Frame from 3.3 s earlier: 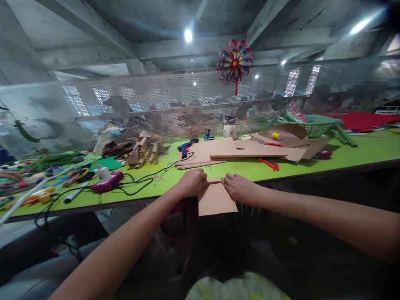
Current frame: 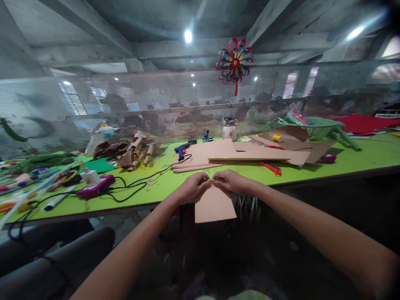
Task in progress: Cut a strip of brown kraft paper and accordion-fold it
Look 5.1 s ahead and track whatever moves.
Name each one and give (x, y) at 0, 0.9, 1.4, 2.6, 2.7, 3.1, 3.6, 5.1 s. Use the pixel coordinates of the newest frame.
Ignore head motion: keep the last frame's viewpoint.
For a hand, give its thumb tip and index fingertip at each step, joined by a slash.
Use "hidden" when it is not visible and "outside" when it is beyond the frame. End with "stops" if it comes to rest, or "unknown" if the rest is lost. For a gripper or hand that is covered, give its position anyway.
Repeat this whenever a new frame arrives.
right hand: (214, 183)/(215, 185) (222, 185)/(219, 186) (221, 185)/(221, 186) (225, 189)/(227, 191) (224, 190)/(225, 190) (225, 192)/(226, 192) (227, 197)/(226, 194) (218, 186)/(220, 187)

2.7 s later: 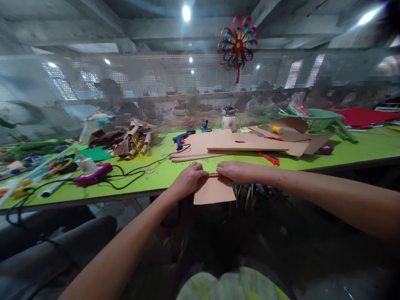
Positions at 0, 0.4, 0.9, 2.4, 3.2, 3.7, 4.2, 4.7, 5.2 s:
partly pleated brown kraft paper strip: (214, 189) (214, 190) (213, 190) (215, 191) (213, 188) (210, 191) (201, 188) (207, 182) (213, 186)
left hand: (208, 176)/(210, 178) (207, 179)/(210, 179) (210, 176)/(207, 175) (204, 178)/(203, 179) (200, 173)/(201, 175) (199, 173)/(201, 176) (220, 183)/(223, 184) (206, 164)/(205, 162) (204, 169)/(205, 170)
right hand: (223, 179)/(223, 179) (223, 181)/(224, 181) (225, 185)/(224, 183) (217, 174)/(219, 176) (220, 170)/(219, 173) (227, 163)/(211, 153) (223, 178)/(211, 175) (210, 173)/(213, 171) (213, 173)/(212, 172)

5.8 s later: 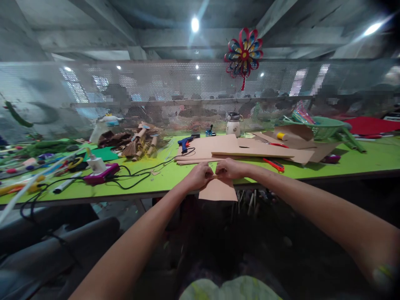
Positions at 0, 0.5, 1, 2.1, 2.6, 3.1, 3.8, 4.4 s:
right hand: (218, 177)/(218, 178) (222, 178)/(222, 179) (226, 180)/(225, 179) (228, 184)/(225, 183) (227, 185)/(222, 181) (226, 181)/(223, 181) (225, 173)/(225, 175) (227, 177)/(227, 179)

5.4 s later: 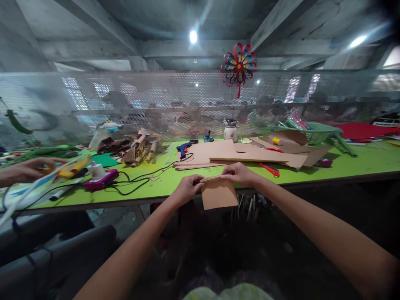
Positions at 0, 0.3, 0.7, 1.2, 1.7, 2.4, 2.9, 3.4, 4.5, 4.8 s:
partly pleated brown kraft paper strip: (219, 193) (219, 193) (217, 188) (219, 189) (219, 188) (223, 183) (214, 184) (208, 177) (213, 190) (213, 189)
left hand: (205, 184)/(207, 183) (204, 185)/(205, 186) (212, 183)/(209, 182) (213, 180)/(211, 182) (215, 179)/(214, 180) (214, 174)/(217, 173) (215, 177)/(219, 175) unknown
right hand: (221, 178)/(223, 180) (221, 178)/(223, 181) (219, 176)/(221, 178) (222, 173)/(222, 174) (222, 174)/(221, 174) (227, 152)/(216, 157) (222, 173)/(212, 170) (218, 168)/(212, 169) (212, 180)/(213, 180) (219, 179)/(217, 181)

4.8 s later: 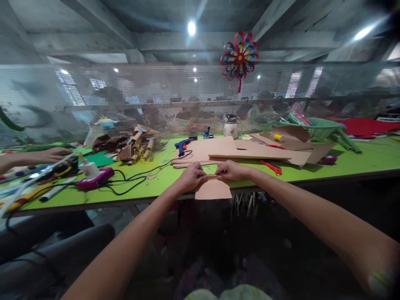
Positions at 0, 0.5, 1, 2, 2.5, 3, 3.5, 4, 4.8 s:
left hand: (209, 177)/(207, 180) (209, 177)/(211, 176) (204, 177)/(205, 179) (202, 178)/(204, 182) (205, 180)/(203, 184) (208, 184)/(202, 183) (212, 180)/(206, 178) (207, 182)/(210, 182) (199, 181)/(194, 187)
right hand: (218, 178)/(217, 179) (214, 178)/(213, 177) (220, 178)/(218, 179) (221, 181)/(220, 182) (223, 185)/(223, 185) (224, 181)/(218, 180) (220, 175)/(218, 176) (225, 180)/(219, 177) (221, 174)/(217, 178)

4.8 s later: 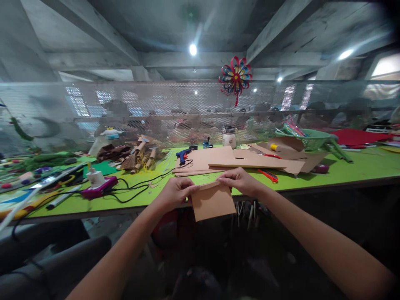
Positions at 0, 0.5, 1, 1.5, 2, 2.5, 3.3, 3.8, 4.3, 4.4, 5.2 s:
partly pleated brown kraft paper strip: (213, 201) (218, 211) (204, 222) (214, 195) stops
right hand: (220, 181)/(217, 186) (233, 193)/(215, 182) (220, 212)/(215, 208) (220, 187)/(223, 189) (215, 187)/(217, 187) (219, 186)/(219, 188) (226, 189)/(225, 191) (224, 197)/(227, 196) stops

